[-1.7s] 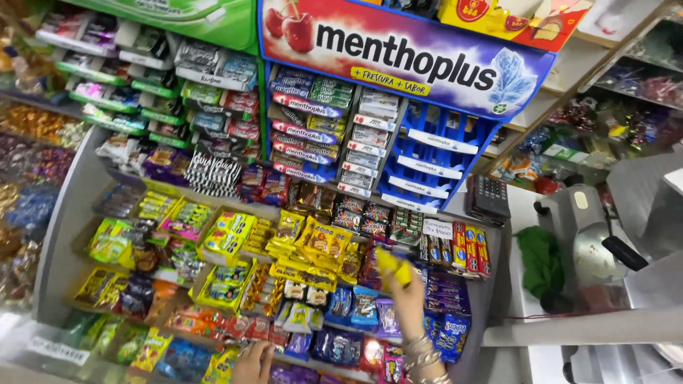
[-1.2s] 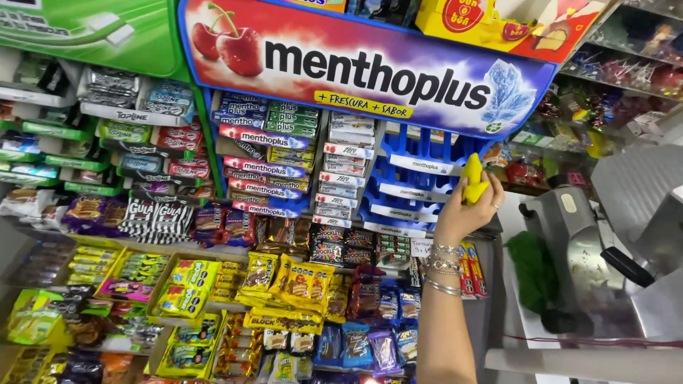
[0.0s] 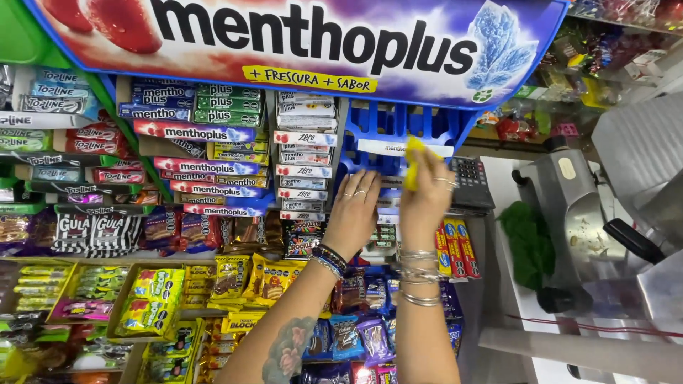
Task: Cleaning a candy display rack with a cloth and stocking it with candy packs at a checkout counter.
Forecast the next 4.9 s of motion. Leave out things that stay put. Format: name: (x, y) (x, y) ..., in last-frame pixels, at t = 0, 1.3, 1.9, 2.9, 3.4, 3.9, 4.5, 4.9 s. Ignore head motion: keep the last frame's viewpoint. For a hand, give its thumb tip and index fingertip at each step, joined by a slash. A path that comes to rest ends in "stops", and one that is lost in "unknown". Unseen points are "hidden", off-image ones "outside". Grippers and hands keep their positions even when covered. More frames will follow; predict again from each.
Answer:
yellow cleaning cloth: (413, 163) (383, 156) (436, 202) (362, 183) (410, 187) (404, 195) (420, 378) outside
left hand: (374, 207)/(378, 178) (373, 205)/(377, 184) (358, 202)/(367, 158) (337, 197)/(357, 155) (340, 198)/(362, 161) (348, 199)/(361, 160) outside/(389, 349) outside
right hand: (414, 179)/(411, 153) (381, 173)/(379, 149) (433, 209)/(439, 186) (366, 202)/(359, 183) (407, 208)/(404, 182) (401, 217)/(402, 186) (440, 370)/(424, 346) outside

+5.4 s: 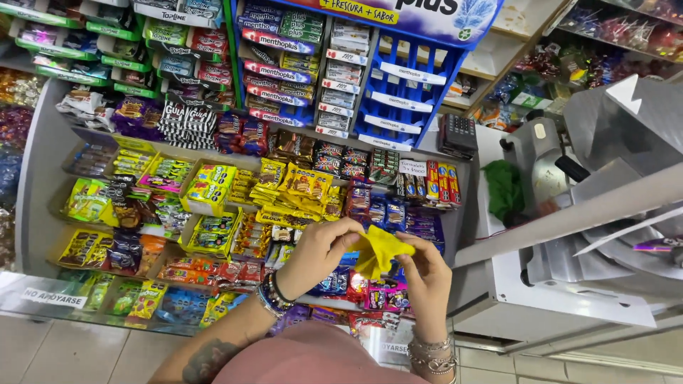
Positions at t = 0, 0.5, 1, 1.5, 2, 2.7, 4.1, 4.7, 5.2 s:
yellow cleaning cloth: (379, 252) (365, 273) (345, 264) (344, 230) (420, 167) (395, 126) (416, 145) (378, 142) (405, 152)
left hand: (359, 237)/(365, 236) (342, 252)/(354, 253) (335, 251)/(341, 240) (339, 248)/(358, 237) (355, 143)/(362, 127) (366, 121)/(373, 112) (359, 130)/(374, 115) (356, 147)/(363, 135) (356, 143)/(361, 139)
right hand: (399, 253)/(401, 241) (379, 269)/(384, 268) (356, 250)/(354, 251) (352, 236)/(352, 235) (414, 170)/(426, 164) (388, 136)/(386, 121) (405, 156)/(416, 137) (377, 146)/(380, 140) (393, 151)/(398, 150)

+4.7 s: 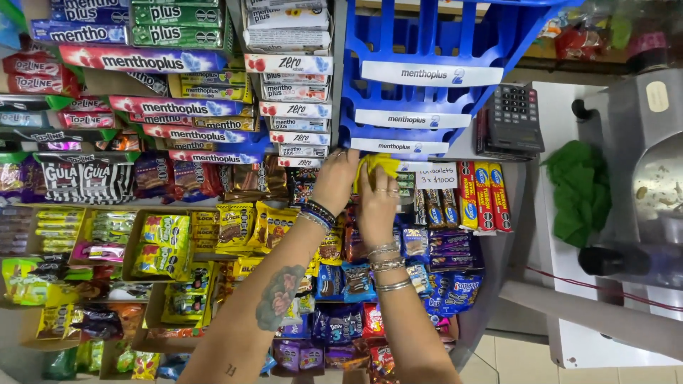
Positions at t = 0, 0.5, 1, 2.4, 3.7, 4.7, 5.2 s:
yellow cleaning cloth: (377, 169) (421, 175) (382, 172) (429, 175) outside outside outside
left hand: (344, 170)/(353, 152) (343, 167)/(350, 160) (345, 165)/(351, 161) (345, 171)/(357, 156) outside/(355, 366) outside outside
right hand: (376, 177)/(379, 165) (401, 177)/(409, 170) (379, 185)/(382, 168) (418, 193)/(416, 173) outside outside outside

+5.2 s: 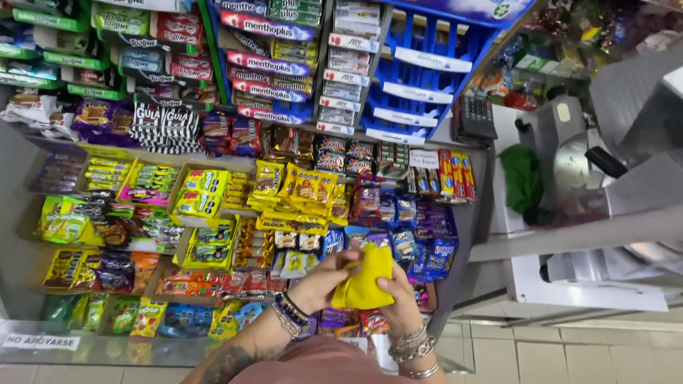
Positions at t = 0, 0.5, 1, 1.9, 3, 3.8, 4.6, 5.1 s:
yellow cleaning cloth: (366, 278) (442, 139) (428, 124) hidden hidden (366, 141) (382, 260) (376, 246)
left hand: (362, 266)/(363, 261) (370, 133)/(381, 116) (368, 115)/(380, 103) (370, 128)/(374, 95) (380, 116)/(384, 107) (375, 118)/(385, 107) (397, 272)/(374, 245) (369, 241)/(373, 237)
right hand: (378, 278)/(366, 254) (433, 143)/(448, 131) (415, 135)/(419, 119) (374, 110)/(376, 113) (370, 141)/(376, 132) (360, 153)/(360, 137) (400, 250)/(393, 242) (385, 255)/(375, 233)

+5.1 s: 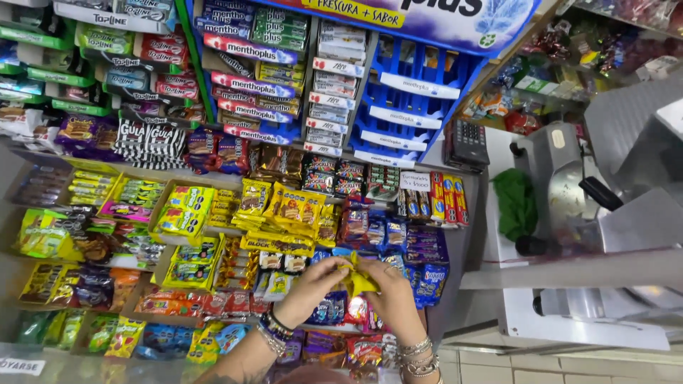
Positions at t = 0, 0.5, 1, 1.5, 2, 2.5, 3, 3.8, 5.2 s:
yellow cleaning cloth: (357, 277) (444, 64) (429, 57) (431, 65) (439, 67) (434, 114) (409, 103) (416, 106) (402, 221)
left hand: (349, 272)/(355, 268) (402, 144)/(399, 117) (400, 141)/(405, 112) (398, 145)/(404, 115) (396, 143)/(403, 114) (383, 134)/(389, 108) (381, 137)/(388, 112) (383, 140)/(387, 112) (402, 189)/(401, 189)
right hand: (367, 286)/(357, 264) (451, 78)/(455, 53) (437, 62)/(428, 50) (447, 61)/(434, 55) (453, 83)/(446, 77) (438, 126)/(439, 108) (415, 98)/(413, 97) (418, 111)/(411, 105) (429, 203)/(413, 195)

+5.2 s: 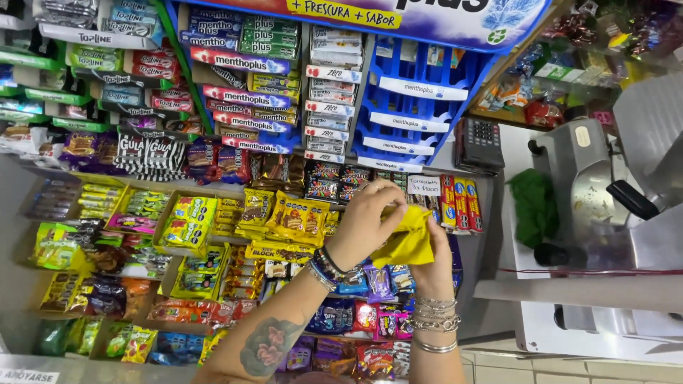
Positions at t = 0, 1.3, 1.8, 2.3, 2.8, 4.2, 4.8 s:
yellow cleaning cloth: (406, 238) (405, 120) (415, 110) (395, 115) (358, 197) (399, 144) (433, 133)
left hand: (403, 205)/(403, 205) (425, 101)/(413, 81) (410, 114)/(407, 105) (380, 118)/(392, 106) (341, 191)/(352, 187) (316, 303)/(327, 305) (264, 328)/(271, 330)
right hand: (435, 216)/(419, 206) (413, 141)/(428, 114) (410, 149)/(428, 115) (437, 159)/(453, 128) (390, 194)/(380, 187) (399, 151)/(398, 141) (431, 131)/(450, 110)

